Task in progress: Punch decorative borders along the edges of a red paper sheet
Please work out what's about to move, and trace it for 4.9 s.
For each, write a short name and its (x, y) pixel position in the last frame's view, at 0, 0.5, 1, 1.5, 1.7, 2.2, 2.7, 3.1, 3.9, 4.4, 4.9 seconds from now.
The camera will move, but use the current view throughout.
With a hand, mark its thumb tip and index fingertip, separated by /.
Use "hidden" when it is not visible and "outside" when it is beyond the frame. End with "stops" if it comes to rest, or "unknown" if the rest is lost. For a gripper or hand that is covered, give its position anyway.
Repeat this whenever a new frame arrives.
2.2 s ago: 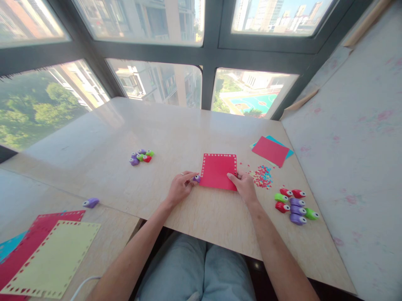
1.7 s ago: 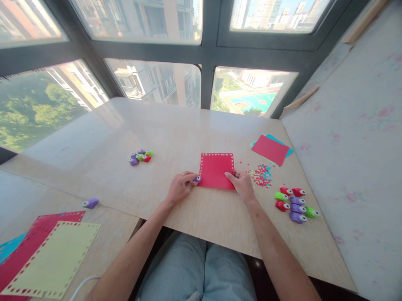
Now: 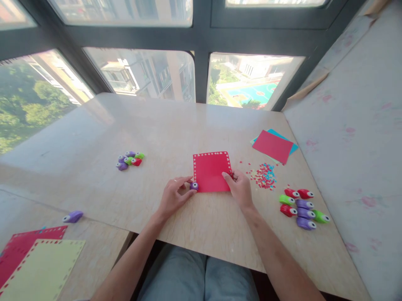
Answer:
left hand: (194, 190)/(193, 178) (192, 190)/(193, 183) (192, 190)/(193, 183) (192, 190)/(193, 183) (193, 190)/(193, 183) (191, 187)/(188, 178) (186, 179)/(180, 192) (195, 182)/(185, 191) (198, 185)/(186, 185) (197, 185)/(185, 185) (192, 184)/(184, 184)

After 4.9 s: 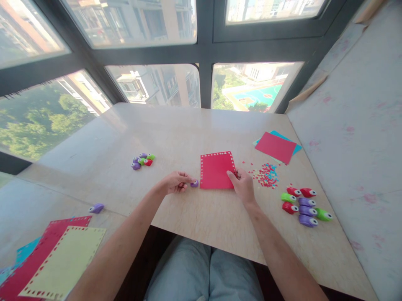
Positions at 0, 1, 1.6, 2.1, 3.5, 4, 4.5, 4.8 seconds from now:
red paper sheet with punched border: (217, 171) (221, 170) (229, 174) (221, 172) (221, 168) (213, 173) (203, 186) (205, 179)
purple craft punch: (194, 183) (179, 175) (179, 175) (179, 175) (188, 193) (187, 194) (187, 194) (206, 198)
left hand: (197, 182)/(190, 182) (183, 177)/(183, 174) (182, 175)/(181, 174) (182, 176)/(180, 174) (191, 197)/(187, 191) (191, 197)/(187, 191) (192, 197)/(187, 190) (210, 202)/(207, 193)
right hand: (229, 171)/(228, 174) (231, 171)/(231, 173) (242, 174)/(242, 173) (234, 174)/(233, 175) (235, 171)/(235, 174) (228, 173)/(227, 174) (218, 180)/(214, 179) (219, 179)/(216, 178)

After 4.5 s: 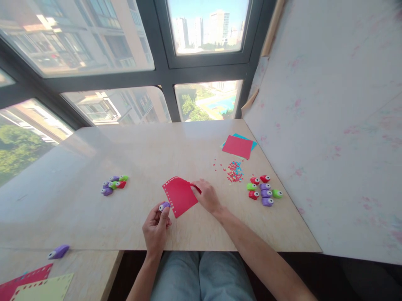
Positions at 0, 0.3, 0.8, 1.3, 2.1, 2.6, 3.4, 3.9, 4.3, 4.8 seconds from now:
red paper sheet with punched border: (180, 196) (181, 188) (182, 190) (181, 193) (183, 192) (184, 190) (188, 184) stops
purple craft punch: (165, 207) (181, 205) (255, 215) (248, 188) stops
red craft punch: (121, 185) (121, 185) (121, 185) (121, 185) (121, 185) (121, 185) (129, 184) (135, 182) (139, 187) (155, 200)
left hand: (168, 208)/(165, 203) (185, 208)/(182, 201) (256, 217)/(253, 218) (248, 196)/(246, 195) (157, 207)/(156, 211) (127, 193)/(119, 188) (128, 189)/(127, 182) (134, 189)/(132, 181) (138, 194)/(140, 183) (156, 204)/(157, 194)
right hand: (193, 187)/(189, 186) (194, 185)/(191, 185) (194, 184)/(191, 184) (193, 186)/(190, 185) (195, 185)/(193, 186) (194, 185)/(196, 185) (196, 181)/(201, 183) stops

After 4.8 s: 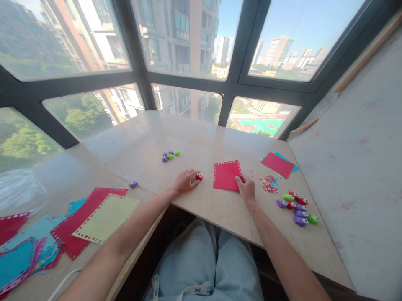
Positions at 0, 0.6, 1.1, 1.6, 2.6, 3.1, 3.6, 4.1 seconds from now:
red paper sheet with punched border: (227, 176) (226, 169) (229, 168) (228, 168) (225, 169) stops
red craft punch: (199, 177) (210, 177) (209, 175) (211, 176) stops
left hand: (198, 181)/(200, 174) (209, 180)/(212, 178) (206, 178)/(210, 175) (207, 179)/(211, 176) (211, 180)/(213, 177) (212, 179)/(212, 175) (213, 174)/(202, 180) (211, 170)/(203, 175)

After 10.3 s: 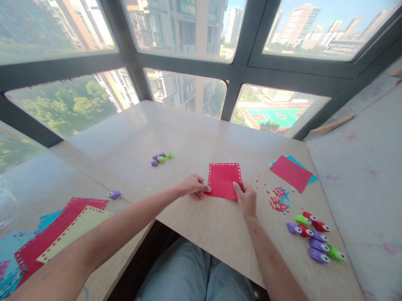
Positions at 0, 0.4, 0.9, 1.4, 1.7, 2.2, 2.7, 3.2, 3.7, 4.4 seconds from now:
red paper sheet with punched border: (224, 180) (225, 180) (225, 180) (226, 179) (227, 179) (227, 174) (225, 173) (216, 169) (212, 172) (212, 171)
red craft punch: (207, 191) (207, 191) (207, 190) (206, 188) (207, 188) (205, 182) (205, 183) (210, 187) stops
left hand: (212, 190)/(204, 190) (212, 190)/(205, 191) (211, 195)/(207, 186) (205, 193)/(209, 187) (206, 191)/(209, 186) (207, 185)/(207, 184) (206, 180)/(208, 180) (212, 187)/(211, 190) (213, 194)/(210, 191) (214, 194)/(210, 190)
right hand: (235, 182)/(235, 188) (235, 182)/(235, 188) (236, 182)/(235, 186) (237, 183)/(235, 185) (238, 182)/(238, 188) (240, 191)/(228, 180) (220, 191)/(219, 187) (214, 187)/(211, 185) (213, 191)/(212, 191) (215, 191)/(214, 191)

